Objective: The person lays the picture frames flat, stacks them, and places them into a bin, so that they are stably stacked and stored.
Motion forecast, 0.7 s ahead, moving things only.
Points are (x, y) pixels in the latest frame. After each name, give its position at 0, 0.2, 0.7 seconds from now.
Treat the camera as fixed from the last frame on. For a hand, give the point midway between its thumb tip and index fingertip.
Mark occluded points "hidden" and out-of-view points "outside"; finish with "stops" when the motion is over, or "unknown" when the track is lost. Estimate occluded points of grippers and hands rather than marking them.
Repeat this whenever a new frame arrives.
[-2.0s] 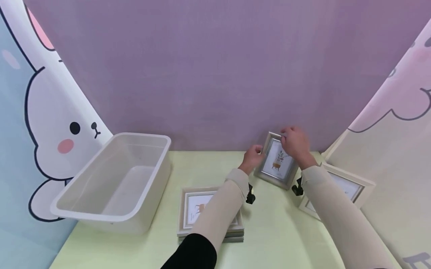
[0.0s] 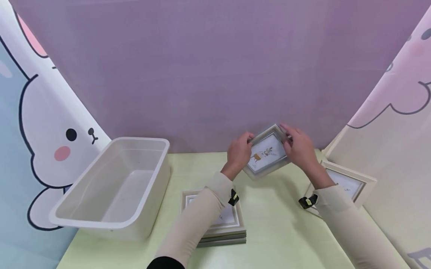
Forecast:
silver picture frame: (265, 152) (260, 152) (245, 154)
left hand: (252, 140) (249, 140) (241, 140)
right hand: (282, 132) (278, 135) (269, 144)

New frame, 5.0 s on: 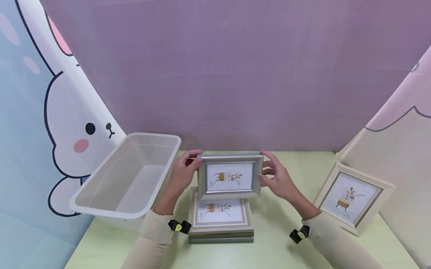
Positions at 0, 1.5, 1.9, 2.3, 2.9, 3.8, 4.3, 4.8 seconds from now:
silver picture frame: (230, 176) (217, 201) stops
left hand: (201, 156) (191, 181) (191, 182) (193, 178) (220, 167) (295, 190) (317, 199) (326, 194)
right hand: (258, 164) (241, 184) (241, 185) (246, 181) (261, 172) (316, 161) (336, 162) (342, 167)

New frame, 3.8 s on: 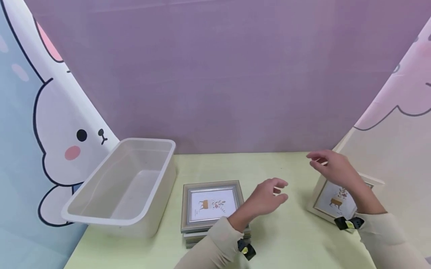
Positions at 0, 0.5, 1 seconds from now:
left hand: (289, 190) (311, 198) (320, 193)
right hand: (308, 161) (329, 161) (335, 166)

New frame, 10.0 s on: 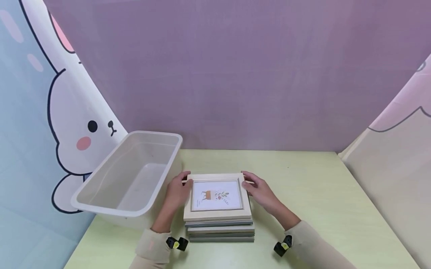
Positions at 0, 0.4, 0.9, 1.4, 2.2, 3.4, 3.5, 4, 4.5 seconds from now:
translucent white plastic bin: (133, 178) (133, 178) (133, 178) (133, 178) (133, 177) (157, 166) (160, 164) (174, 156) (188, 148)
left hand: (189, 176) (189, 176) (190, 174) (167, 170) (161, 179) (166, 179) (166, 177) (168, 172) (178, 163)

